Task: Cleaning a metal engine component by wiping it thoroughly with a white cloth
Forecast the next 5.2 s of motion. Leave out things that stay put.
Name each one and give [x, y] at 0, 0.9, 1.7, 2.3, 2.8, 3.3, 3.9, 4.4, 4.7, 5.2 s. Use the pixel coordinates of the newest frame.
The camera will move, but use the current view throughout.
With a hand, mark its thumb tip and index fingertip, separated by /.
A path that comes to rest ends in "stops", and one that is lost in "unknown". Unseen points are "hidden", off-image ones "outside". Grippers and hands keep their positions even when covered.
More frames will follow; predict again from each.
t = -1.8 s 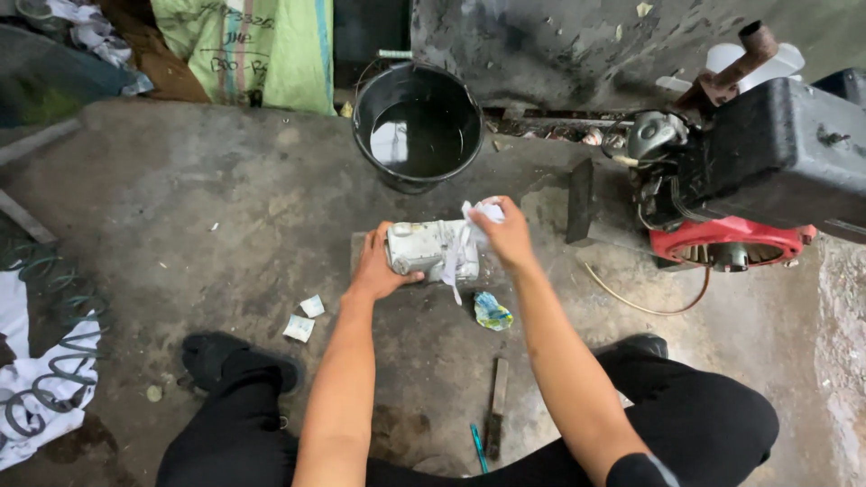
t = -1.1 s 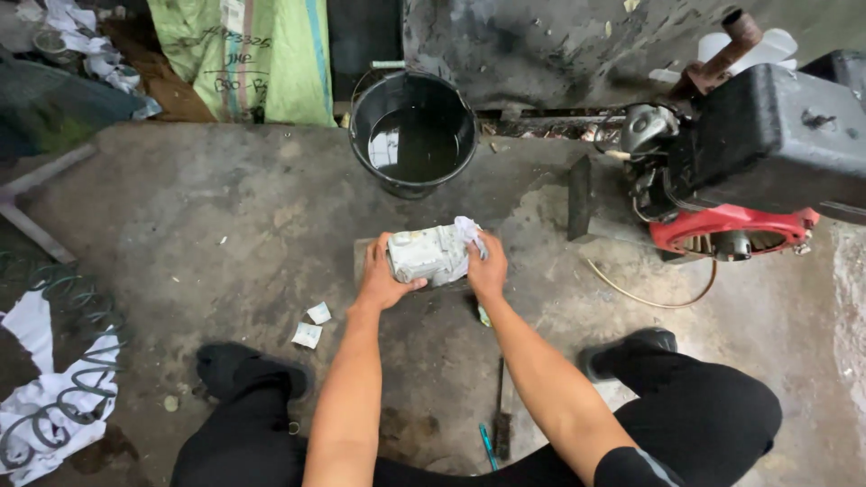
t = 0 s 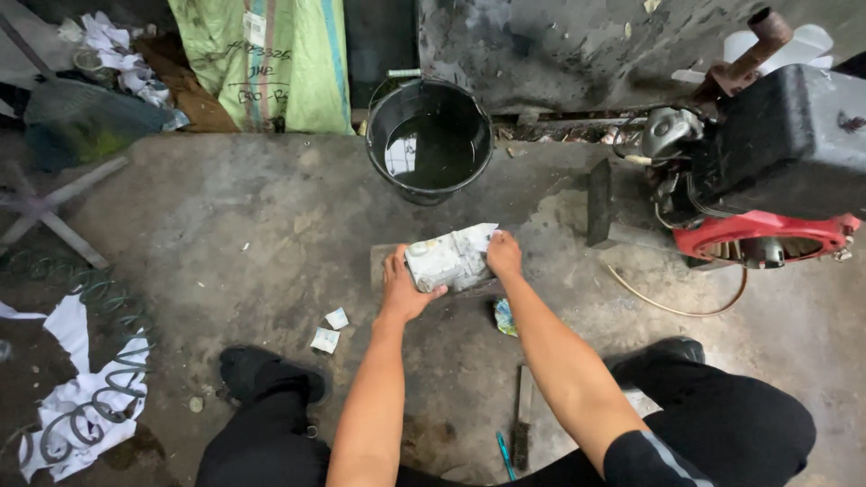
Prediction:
white wiping cloth: [484, 241] [475, 236] [474, 231] [487, 238] [448, 226] [441, 236] [490, 259] [496, 260] [484, 248] [486, 253]
right hand: [496, 231]/[497, 233] [479, 236]/[486, 219] [461, 251]/[461, 232] [481, 247]/[481, 233] [451, 241]/[456, 215] [442, 256]/[431, 241] [480, 271]/[467, 263] [480, 276]/[471, 263] [481, 265]/[471, 260] [478, 269]/[479, 258]

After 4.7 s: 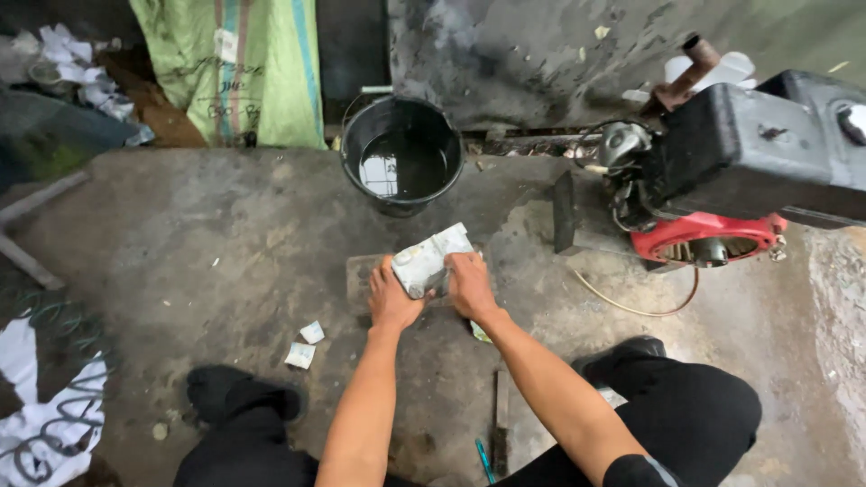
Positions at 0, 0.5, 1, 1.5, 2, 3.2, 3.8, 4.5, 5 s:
silver metal engine cover: [432, 260] [434, 262] [433, 261] [431, 260] [438, 258] [440, 264] [437, 255] [430, 252] [451, 256]
white wiping cloth: [457, 253] [460, 258] [456, 253] [456, 247] [421, 251] [411, 262] [448, 248] [467, 229] [471, 258]
left hand: [432, 294]/[392, 259] [430, 299]/[393, 259] [428, 299]/[391, 259] [430, 295]/[391, 257] [422, 298]/[389, 258] [399, 289]/[385, 266] [419, 295]/[389, 260] [447, 292]/[396, 266] [441, 289]/[415, 268]
right hand: [455, 270]/[444, 264] [452, 274]/[452, 263] [442, 275]/[446, 264] [442, 249]/[447, 236] [428, 283]/[408, 256] [399, 275]/[398, 253] [425, 262]/[426, 237] [465, 239]/[468, 229] [456, 277]/[457, 258]

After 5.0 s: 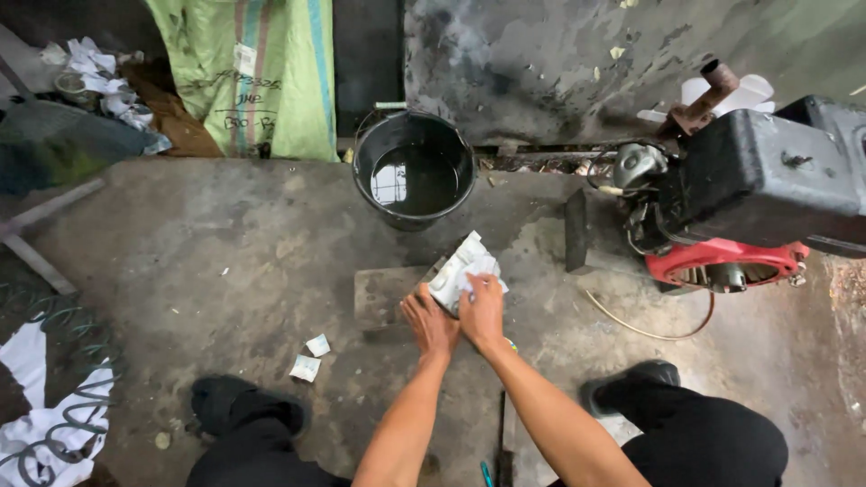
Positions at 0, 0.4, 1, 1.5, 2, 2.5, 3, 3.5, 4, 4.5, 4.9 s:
silver metal engine cover: [461, 272] [453, 272] [451, 264] [455, 264] [452, 281] [427, 259] [415, 267] [411, 273] [404, 274] stops
white wiping cloth: [482, 275] [445, 274] [443, 279] [460, 282] [474, 286] [437, 280] [451, 264] [448, 277] [445, 283] [443, 287] [459, 254]
left hand: [451, 306]/[424, 284] [438, 312]/[414, 292] [429, 301]/[412, 299] [453, 304]/[431, 297] [473, 313]/[460, 307] [433, 280]/[432, 288] [411, 278]/[427, 285] [393, 283]/[409, 293] [383, 282]/[399, 290] [377, 280]/[394, 293] [384, 276]/[400, 284]
right hand: [466, 293]/[467, 274] [449, 281]/[452, 257] [431, 289]/[426, 264] [456, 301]/[450, 279] [483, 288]/[481, 291] [433, 293]/[428, 272] [444, 268]/[456, 262] [445, 279]/[440, 265] [454, 285]/[448, 273] [440, 292]/[445, 280] [466, 243]/[467, 234]

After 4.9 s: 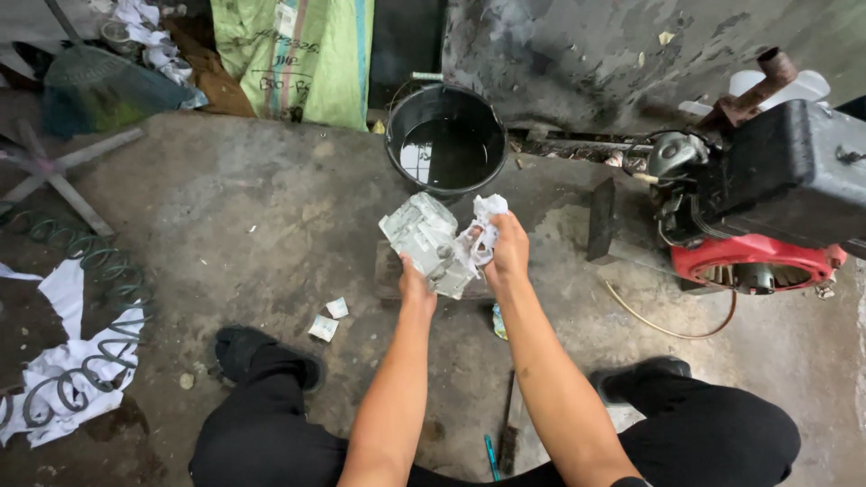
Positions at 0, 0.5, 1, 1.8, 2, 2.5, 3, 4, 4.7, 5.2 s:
white wiping cloth: [482, 230] [487, 225] [454, 233] [460, 244] [457, 247] [474, 239] [456, 231] [452, 237] [449, 241] [449, 231]
left hand: [405, 246]/[419, 256] [414, 241]/[429, 252] [438, 225]/[449, 227] [439, 240]/[447, 242] [438, 239]/[445, 241] [434, 233]/[440, 234] [430, 228]/[438, 233] [419, 228]/[429, 233] [420, 232]/[429, 236] [416, 235]/[428, 237]
right hand: [490, 220]/[492, 210] [499, 219]/[493, 215] [474, 240]/[492, 225] [459, 270]/[451, 258] [464, 271]/[451, 262] [472, 256]/[461, 246] [465, 246]/[459, 226] [448, 256]/[442, 252] [433, 273]/[429, 252] [446, 239]/[457, 219]

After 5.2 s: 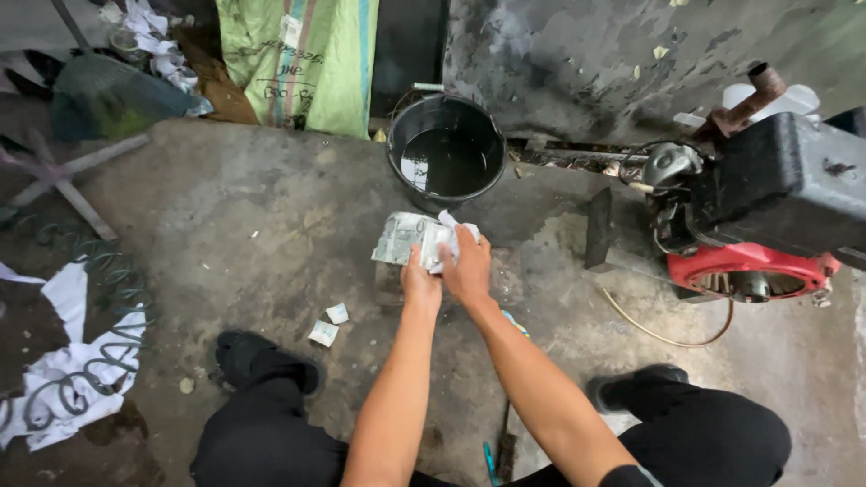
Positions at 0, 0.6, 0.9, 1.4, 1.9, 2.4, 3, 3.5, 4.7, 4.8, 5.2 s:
silver metal engine cover: [415, 241] [415, 240] [418, 243] [421, 244] [421, 243] [419, 239] [425, 251] [430, 250] [449, 256] [445, 254] [432, 255]
white wiping cloth: [447, 238] [434, 220] [455, 244] [461, 250] [454, 252] [448, 257] [446, 254] [446, 255] [469, 254] [456, 251] [425, 260]
left hand: [414, 242]/[426, 244] [417, 242]/[424, 247] [411, 241]/[421, 244] [413, 240]/[425, 243] [403, 238]/[430, 245] [422, 252]/[433, 251] [409, 242]/[416, 246] [419, 245]/[426, 245] [434, 246]/[450, 250] [424, 243]/[441, 252] [401, 256]/[415, 262]
right hand: [443, 246]/[454, 226] [443, 249]/[446, 232] [462, 245]/[463, 231] [465, 266]/[468, 256] [451, 273]/[459, 250] [451, 291]/[444, 272] [454, 266]/[445, 246] [457, 266]/[456, 259] [475, 265]/[475, 250] [462, 276]/[460, 254] [426, 275]/[416, 257]

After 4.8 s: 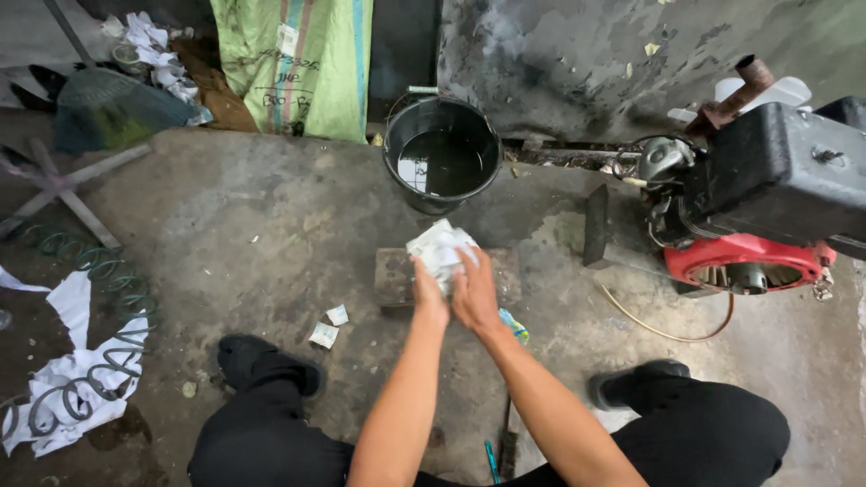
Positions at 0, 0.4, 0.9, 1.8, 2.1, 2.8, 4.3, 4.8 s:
silver metal engine cover: [442, 252] [430, 254] [429, 255] [422, 263] [430, 255] [428, 254] [427, 266] [423, 262]
white wiping cloth: [453, 249] [423, 259] [423, 260] [422, 226] [411, 252] [405, 248] [469, 222] [421, 244]
left hand: [421, 241]/[439, 250] [400, 255]/[414, 262] [400, 244]/[414, 249] [395, 248]/[415, 257] [386, 253]/[406, 253] [394, 248]/[410, 251] [386, 248]/[404, 257] [395, 267]/[399, 272]
right hand: [460, 273]/[457, 251] [424, 273]/[414, 256] [420, 289]/[415, 276] [423, 230]/[428, 222] [420, 275]/[413, 264] [405, 276]/[401, 268] [482, 206]/[476, 203] [429, 253]/[423, 239]

